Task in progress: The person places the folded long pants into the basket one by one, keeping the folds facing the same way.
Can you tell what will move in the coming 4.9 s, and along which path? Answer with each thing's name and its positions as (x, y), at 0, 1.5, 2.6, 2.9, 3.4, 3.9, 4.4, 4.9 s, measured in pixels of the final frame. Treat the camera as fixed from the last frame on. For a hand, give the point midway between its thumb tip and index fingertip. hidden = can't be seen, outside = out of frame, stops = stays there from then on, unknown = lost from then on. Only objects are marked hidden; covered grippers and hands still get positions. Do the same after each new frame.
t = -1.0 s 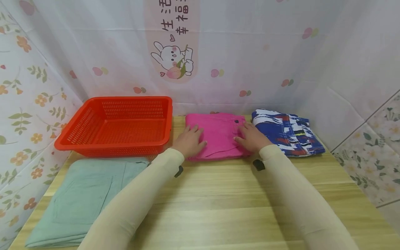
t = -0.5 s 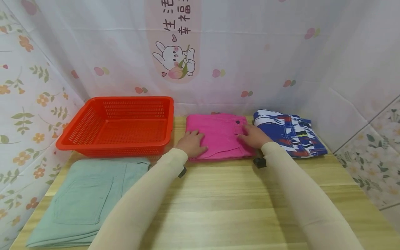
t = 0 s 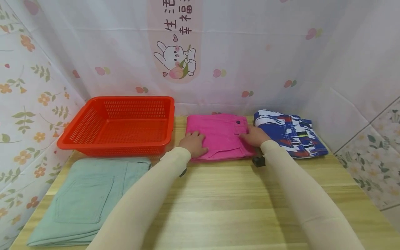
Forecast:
left hand: (208, 143) (208, 143) (198, 135) (196, 138) (195, 139) (193, 137) stops

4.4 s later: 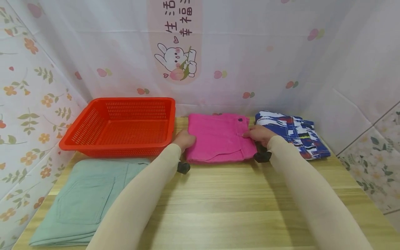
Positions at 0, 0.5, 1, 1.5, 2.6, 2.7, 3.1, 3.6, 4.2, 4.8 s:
folded pink pants: (221, 138) (222, 136) (223, 135) (225, 133) (222, 131) (221, 130) (217, 130) (212, 128) (205, 128) (198, 126)
left hand: (194, 137) (195, 136) (197, 134) (198, 132) (192, 126) (191, 127) (187, 127) (181, 126) (174, 125) (166, 125)
right hand: (247, 134) (248, 134) (249, 132) (252, 131) (251, 128) (251, 128) (248, 125) (243, 123) (238, 123) (230, 122)

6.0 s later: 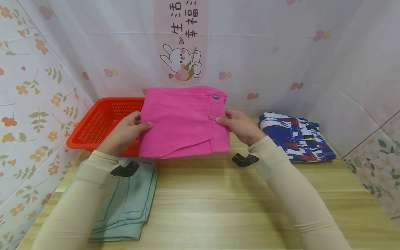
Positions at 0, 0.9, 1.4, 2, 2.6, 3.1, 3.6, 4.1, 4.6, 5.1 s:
folded pink pants: (185, 122) (172, 120) (165, 118) (156, 116) (148, 113) (143, 112) (139, 111) (134, 110) (132, 110) (129, 112)
left hand: (152, 121) (140, 118) (133, 117) (124, 114) (118, 112) (113, 109) (110, 109) (105, 109) (102, 109) (100, 112)
right hand: (218, 117) (205, 115) (199, 114) (191, 113) (183, 112) (179, 109) (174, 109) (169, 109) (167, 111) (164, 112)

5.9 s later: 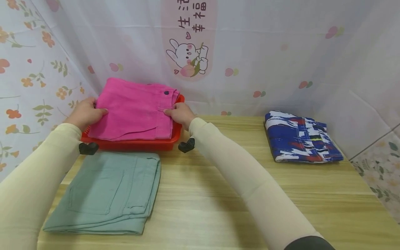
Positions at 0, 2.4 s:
folded pink pants: (132, 111) (138, 121)
left hand: (106, 109) (137, 111)
right hand: (168, 111) (183, 114)

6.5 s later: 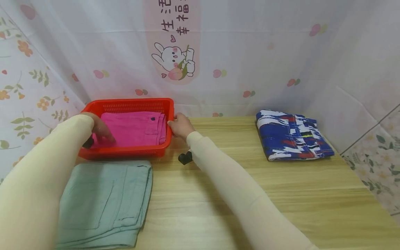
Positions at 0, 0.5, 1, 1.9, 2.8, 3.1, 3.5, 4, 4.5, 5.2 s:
right hand: (171, 121) (171, 121) (172, 119) (205, 132) (279, 128) (296, 126) (311, 134) (307, 139) (307, 140) (304, 141)

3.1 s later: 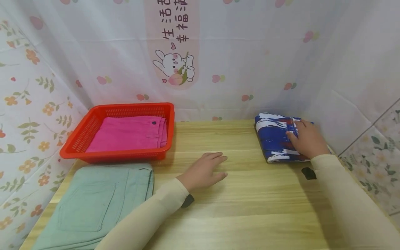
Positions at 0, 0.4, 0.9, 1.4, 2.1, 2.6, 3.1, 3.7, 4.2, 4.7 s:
folded blue patterned pants: (290, 138) (290, 138) (289, 138) (288, 138) (285, 140) (283, 143) (280, 148) (279, 149) stops
left hand: (229, 166) (241, 160) (247, 157) (252, 148) (257, 142) (253, 142) (260, 145) (263, 148) (260, 148) (257, 148)
right hand: (294, 128) (308, 136) (305, 140) (305, 141) (302, 143) (299, 145) (301, 145) (301, 148) stops

